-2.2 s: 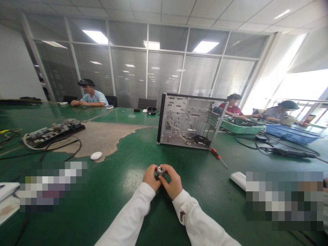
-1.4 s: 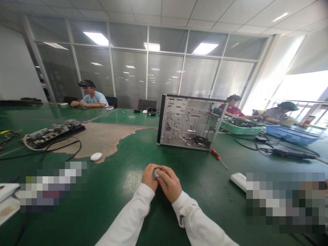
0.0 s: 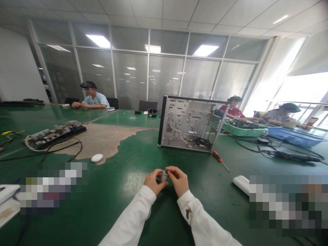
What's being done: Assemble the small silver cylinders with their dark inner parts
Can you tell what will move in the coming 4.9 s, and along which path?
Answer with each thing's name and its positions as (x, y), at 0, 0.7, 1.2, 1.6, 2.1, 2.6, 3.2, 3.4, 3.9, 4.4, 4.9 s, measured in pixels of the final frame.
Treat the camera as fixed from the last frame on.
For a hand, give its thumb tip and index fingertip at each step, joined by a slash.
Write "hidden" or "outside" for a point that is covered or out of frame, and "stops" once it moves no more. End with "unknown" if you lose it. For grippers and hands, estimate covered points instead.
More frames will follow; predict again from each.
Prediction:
left hand: (166, 183)/(163, 173) (164, 183)/(163, 169) (164, 183)/(163, 173) (165, 184)/(164, 176) (161, 179)/(160, 171) (162, 179)/(160, 171) (162, 180)/(160, 170) (159, 171)/(156, 163) (139, 163)/(137, 158) (154, 166)/(153, 159) (161, 182)/(162, 167)
right hand: (169, 172)/(167, 170) (180, 166)/(179, 167) (166, 173)/(164, 170) (167, 173)/(166, 172) (172, 178)/(171, 177) (172, 180)/(171, 179) (178, 172)/(178, 167) (194, 162)/(190, 163) (201, 163)/(195, 163) (192, 163)/(190, 163) (175, 179)/(168, 177)

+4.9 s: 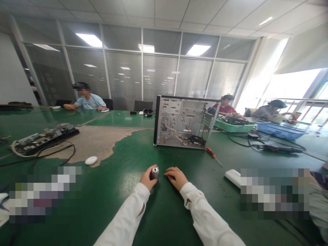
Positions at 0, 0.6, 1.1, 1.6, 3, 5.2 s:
small silver cylinder: (154, 172) (159, 175) (163, 179) (163, 180) hidden hidden
tiny dark inner part: (166, 176) (166, 177) (172, 171) hidden (172, 175) hidden
left hand: (157, 180)/(158, 166) (160, 183)/(162, 168) (165, 189)/(165, 177) (165, 189)/(164, 177) (163, 187)/(164, 175) (160, 181)/(161, 172)
right hand: (170, 177)/(164, 176) (168, 178)/(162, 177) (173, 171)/(173, 173) (168, 176)/(166, 167) unknown

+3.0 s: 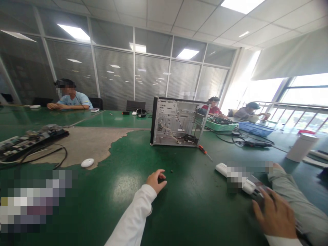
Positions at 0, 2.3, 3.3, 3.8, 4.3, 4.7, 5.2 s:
small silver cylinder: hidden hidden (260, 201) (169, 176) (156, 170) stops
left hand: (164, 182)/(165, 172) (161, 178)/(161, 170) (162, 178)/(162, 170) (160, 171)/(161, 169) (155, 168)/(156, 166) (157, 176)/(155, 164) (160, 175)/(154, 164)

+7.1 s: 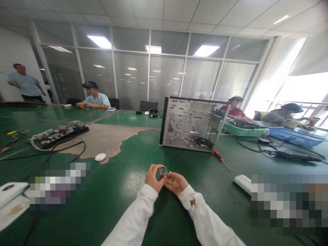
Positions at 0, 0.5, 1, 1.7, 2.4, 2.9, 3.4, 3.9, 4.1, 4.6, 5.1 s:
small silver cylinder: (162, 172) (167, 176) (170, 171) (167, 171) (165, 172) (165, 171) (162, 172) (167, 173) (166, 173) (164, 175) (165, 177)
left hand: (163, 176)/(164, 168) (166, 180)/(169, 171) (170, 181)/(169, 170) (167, 180)/(166, 172) (166, 179)/(166, 171) (167, 176)/(163, 170) (163, 172)/(160, 169) (166, 178)/(168, 171) (165, 179)/(166, 170) (166, 181)/(164, 175) (169, 182)/(167, 176)
right hand: (169, 172)/(167, 174) (170, 171)/(169, 172) (173, 170)/(175, 166) (167, 177)/(170, 165) (167, 177)/(167, 167) (168, 174)/(171, 167) (170, 171)/(170, 173) (173, 169)/(175, 169) (170, 174)/(171, 168) (167, 176)/(167, 168) (169, 174)/(167, 172)

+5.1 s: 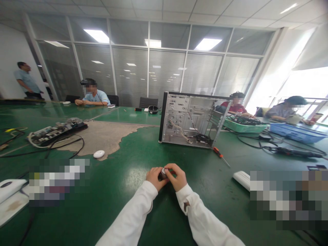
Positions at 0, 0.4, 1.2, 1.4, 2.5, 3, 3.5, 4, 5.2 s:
small silver cylinder: (163, 174) (163, 173) (158, 169) (158, 169) (175, 182) (278, 229) (275, 212) hidden (272, 213)
tiny dark inner part: hidden (172, 163) (174, 171) (174, 171) (174, 171) (174, 171) (174, 171) hidden hidden
left hand: (167, 179)/(165, 173) (168, 180)/(164, 171) (161, 174)/(158, 166) (161, 174)/(159, 166) (162, 182)/(169, 179) (163, 180)/(168, 177) (163, 180)/(168, 177) unknown
right hand: (167, 171)/(164, 169) (174, 165)/(172, 163) (183, 173)/(177, 166) (183, 173)/(176, 166) (173, 187)/(172, 177) (266, 231)/(274, 228) (276, 224)/(282, 210) (177, 180)/(170, 170) unknown

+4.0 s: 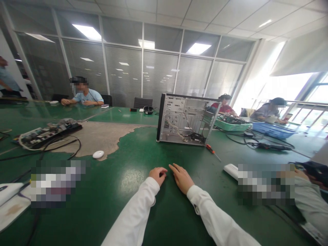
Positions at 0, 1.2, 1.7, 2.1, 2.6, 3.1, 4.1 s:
small silver cylinder: hidden hidden (246, 186) (246, 186) (246, 186) (215, 179) (167, 168)

